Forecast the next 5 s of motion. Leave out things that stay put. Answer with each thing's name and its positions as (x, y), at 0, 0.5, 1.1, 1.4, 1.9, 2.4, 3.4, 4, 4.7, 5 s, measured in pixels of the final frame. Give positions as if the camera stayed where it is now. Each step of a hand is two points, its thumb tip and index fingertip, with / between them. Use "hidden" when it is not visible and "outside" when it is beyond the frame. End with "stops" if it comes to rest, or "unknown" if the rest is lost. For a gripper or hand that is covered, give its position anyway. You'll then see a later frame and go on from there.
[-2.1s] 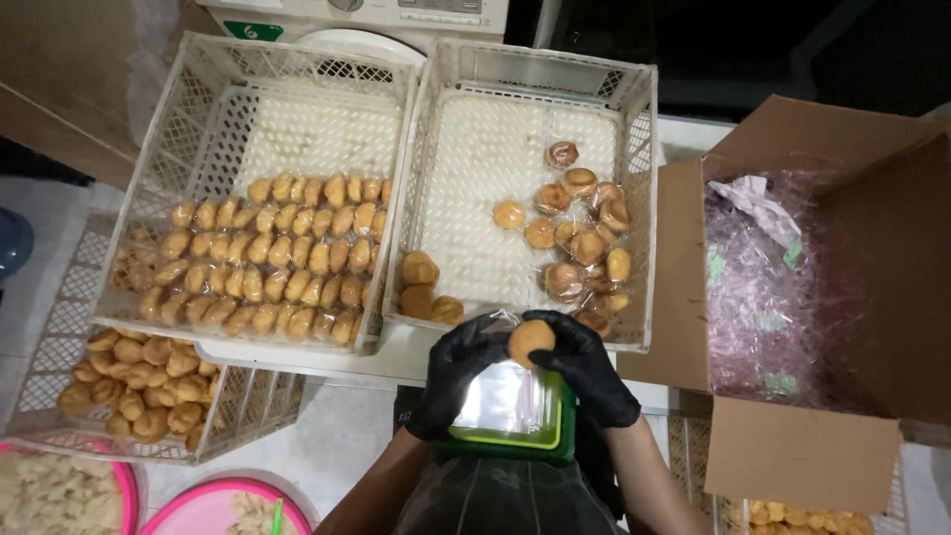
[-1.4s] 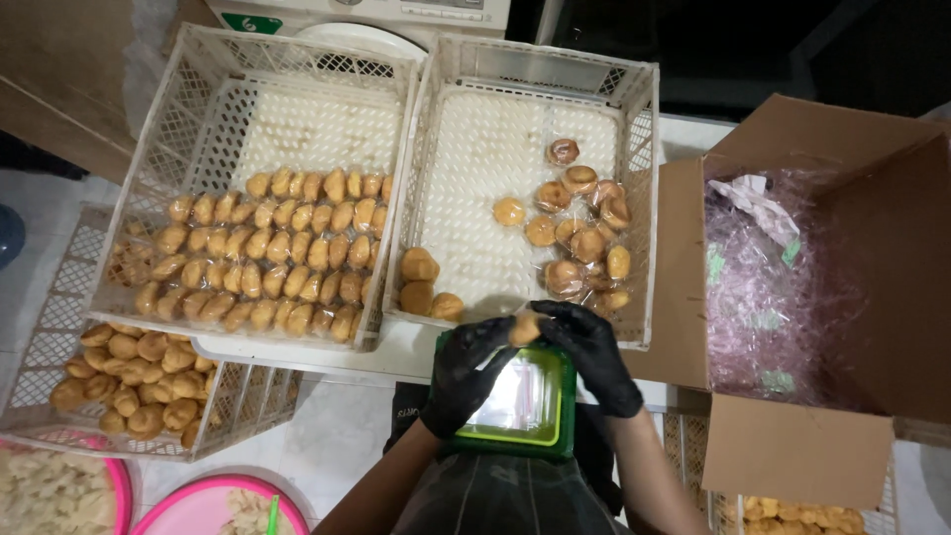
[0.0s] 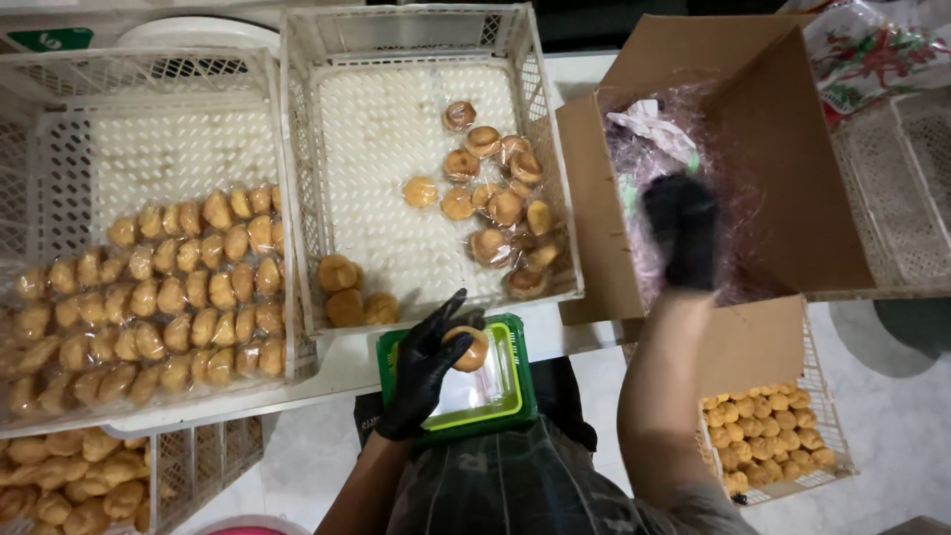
round golden pastry: (467, 348) (453, 330) (464, 334) (480, 346) (431, 145) stops
round golden pastry: (337, 273) (337, 273) (337, 273) (337, 273) (330, 272) (337, 262) (449, 312) (459, 317) (457, 331) (442, 344)
left hand: (479, 335)/(464, 295) (431, 309)/(440, 277) (435, 320)/(441, 302) (466, 353)/(445, 303) (452, 370)/(458, 344) (447, 363)/(452, 338) (453, 333)/(432, 307) (463, 338)/(440, 305) (468, 347)/(447, 316) (463, 346)/(440, 314)
right hand: (681, 196)/(674, 178) (626, 200)/(604, 209) (483, 314)/(467, 301) (502, 296)/(495, 292) (337, 280)/(336, 253) (338, 287)/(327, 246) (464, 308)/(452, 288) (466, 321)/(463, 298) (452, 337)/(454, 316) (452, 356)/(444, 350)

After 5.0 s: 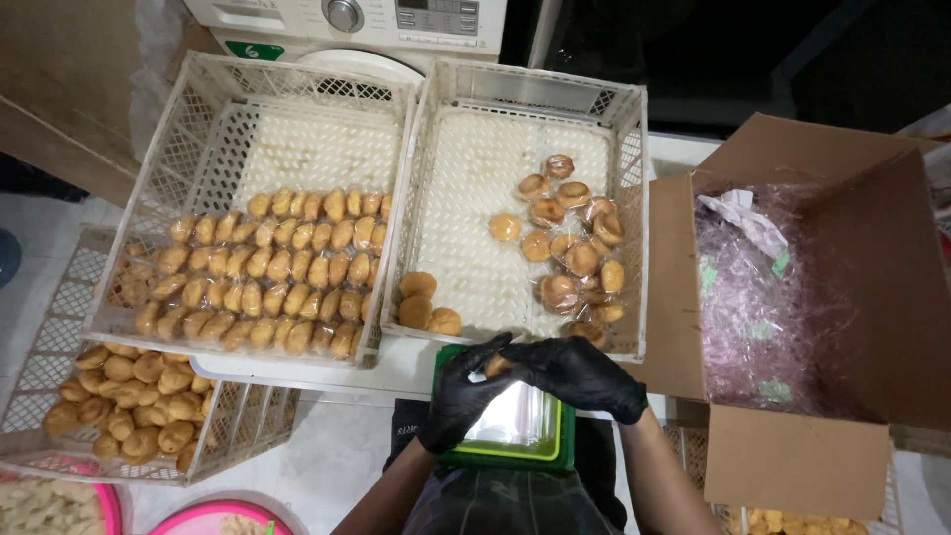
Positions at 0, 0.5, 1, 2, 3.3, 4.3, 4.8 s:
round golden pastry: (498, 366) (496, 377) (517, 375) (507, 359) (536, 212) stops
round golden pastry: (415, 311) (415, 311) (415, 311) (415, 311) (410, 287) (565, 335) (546, 363)
left hand: (517, 374)/(503, 338) (525, 372)/(513, 338) (526, 368)/(523, 346) (491, 331)/(506, 316) (501, 399)/(505, 374) (496, 356)/(501, 353) (517, 375)/(520, 361)
right hand: (508, 376)/(502, 369) (514, 367)/(514, 373) (582, 322)/(588, 320) (531, 351)/(539, 326) (399, 292)/(412, 272) (567, 338)/(583, 313) (548, 345)/(562, 341)

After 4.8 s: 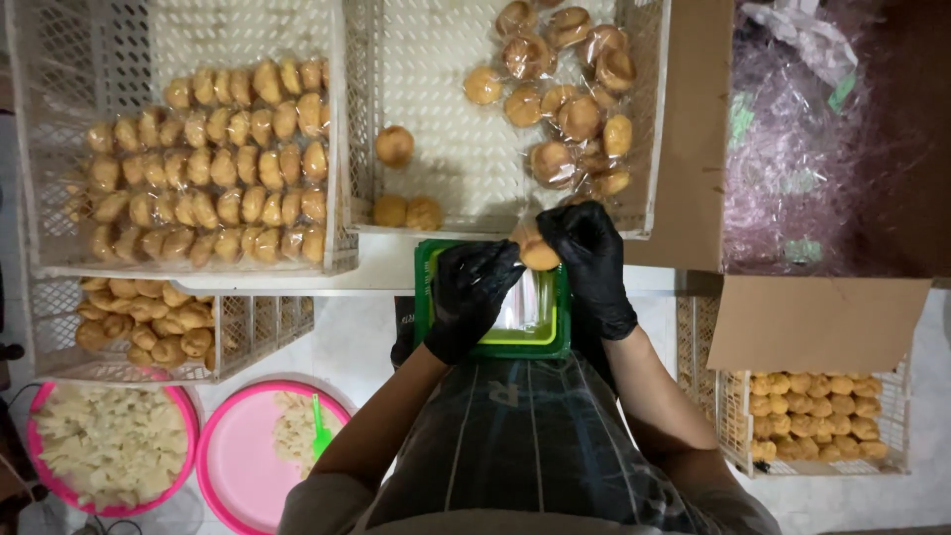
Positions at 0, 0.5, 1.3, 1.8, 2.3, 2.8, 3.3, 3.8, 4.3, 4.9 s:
round golden pastry: (539, 251) (528, 257) (524, 290) (508, 257) (523, 260) (560, 92) outside stops
round golden pastry: (394, 146) (394, 146) (394, 146) (394, 146) (394, 146) (394, 146) (378, 153) (435, 166) (480, 250) (481, 274)
left hand: (511, 264)/(513, 249) (521, 291)/(496, 243) (527, 268)/(527, 238) (478, 239)/(496, 209) (486, 249)/(496, 231) (503, 276)/(502, 265) (493, 282)/(507, 270) (483, 278)/(479, 269) (457, 264)/(450, 246) (512, 277)/(486, 252)
right hand: (543, 228)/(560, 222) (540, 267)/(547, 239) (598, 213)/(599, 208) (828, 100)/(794, 130) (542, 254)/(535, 220) (540, 138)/(534, 138) (375, 169)/(390, 136) (441, 180)/(437, 127) (486, 258)/(488, 229) (509, 269)/(505, 263)

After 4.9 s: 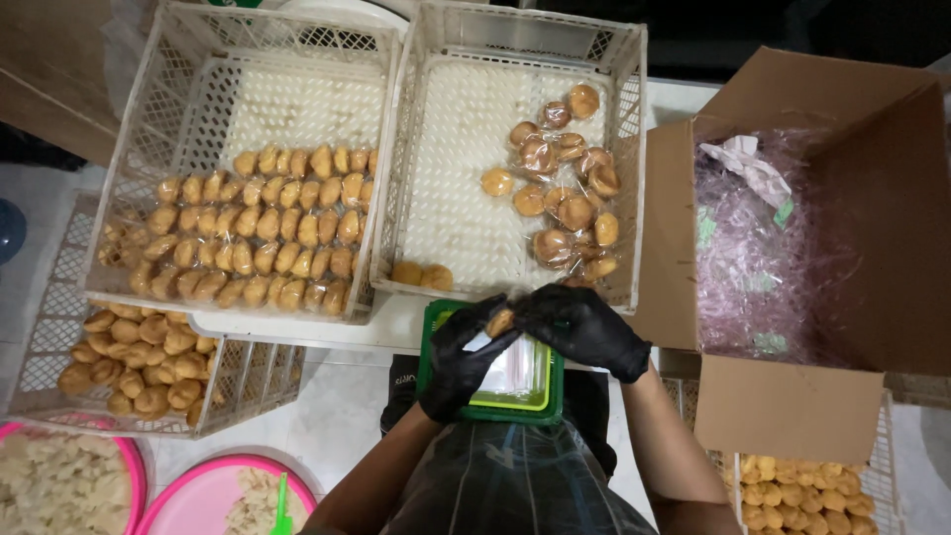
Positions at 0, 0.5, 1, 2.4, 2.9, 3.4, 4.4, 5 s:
round golden pastry: (501, 322) (517, 354) (499, 338) hidden (463, 139) stops
round golden pastry: (435, 278) (435, 278) (435, 278) (435, 278) (444, 266) (585, 256) (543, 291) (545, 301)
left hand: (522, 335)/(502, 309) (504, 313)/(514, 299) (504, 306)/(502, 280) (517, 361)/(507, 329) unknown
right hand: (522, 325)/(518, 319) (527, 305)/(536, 295) (800, 219)/(817, 187) (446, 262)/(444, 238) (448, 274)/(448, 246) (575, 254)/(582, 219) (545, 305)/(553, 276) (560, 303)/(560, 290)

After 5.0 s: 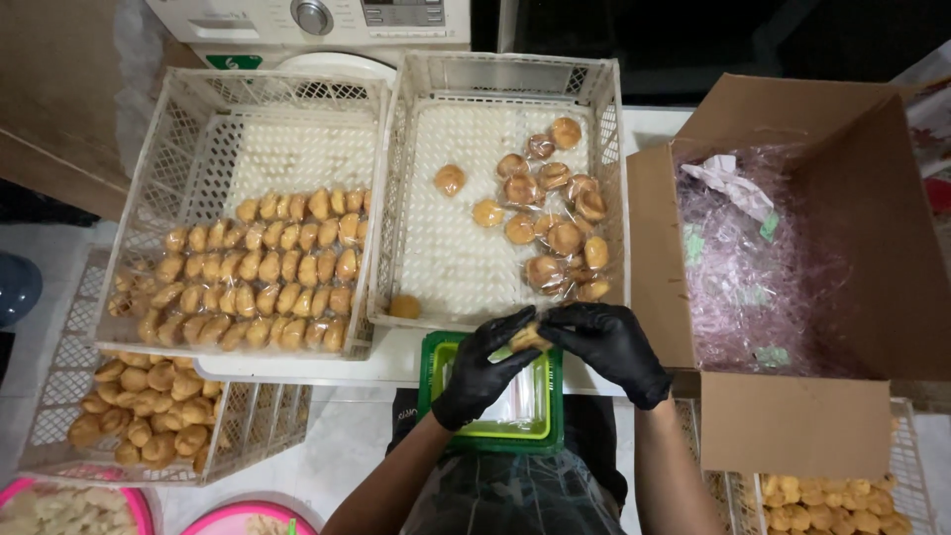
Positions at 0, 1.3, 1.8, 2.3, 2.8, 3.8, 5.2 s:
round golden pastry: (529, 336) (504, 347) (517, 346) (532, 374) (511, 213) stops
round golden pastry: (404, 306) (404, 306) (404, 306) (404, 306) (404, 306) (500, 362) (536, 318)
left hand: (543, 352)/(538, 320) (503, 326)/(502, 294) (498, 318)/(507, 300) (519, 364)/(513, 328) (499, 378)/(507, 366) (485, 366)/(489, 362) (482, 344)/(479, 321)
right hand: (544, 337)/(543, 324) (765, 232)/(765, 221) (536, 339)/(542, 311) (555, 345)/(553, 349) (418, 301)/(416, 293) (484, 363)/(482, 370) (531, 318)/(538, 297)

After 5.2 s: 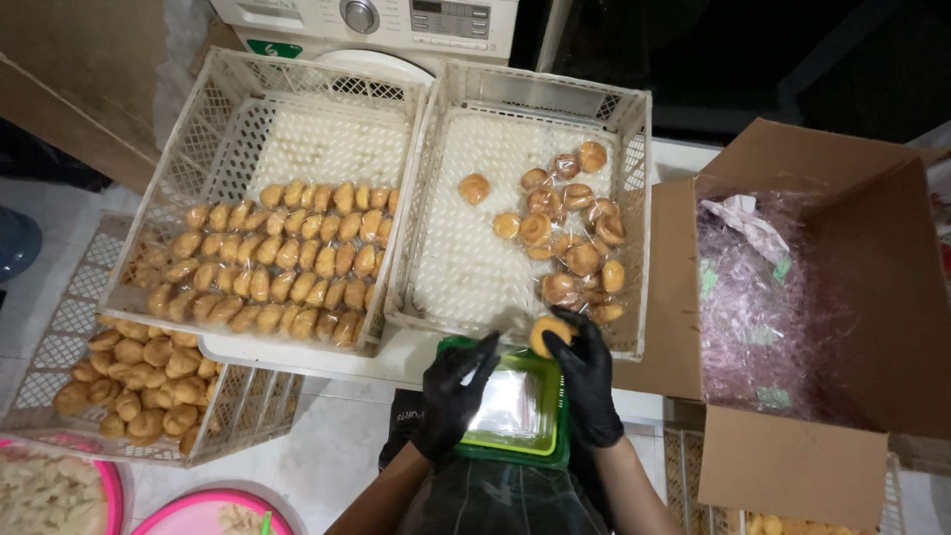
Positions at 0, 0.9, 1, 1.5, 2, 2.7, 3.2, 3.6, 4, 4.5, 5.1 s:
round golden pastry: (550, 336) (525, 364) (525, 367) (525, 385) (524, 378) (514, 354) (509, 352) (498, 357) (485, 300) (477, 290) (477, 290)
left hand: (496, 356)/(496, 333) (532, 381)/(523, 349) (533, 383)/(524, 349) (529, 368)/(531, 339) (527, 361)/(530, 321) (491, 325)/(511, 301) (499, 339)/(511, 319) (485, 347)/(492, 312) (484, 298)/(485, 276) (501, 275)/(496, 262) (492, 187)/(485, 161)
right hand: (546, 335)/(555, 315) (544, 376)/(534, 356) (544, 380)/(533, 361) (534, 347)/(537, 331) (774, 316)/(759, 334) (608, 336)/(602, 304) (527, 340)/(519, 322) (518, 317)/(507, 294) (531, 220)/(553, 219) (519, 241)/(537, 207) (517, 199)/(540, 183)

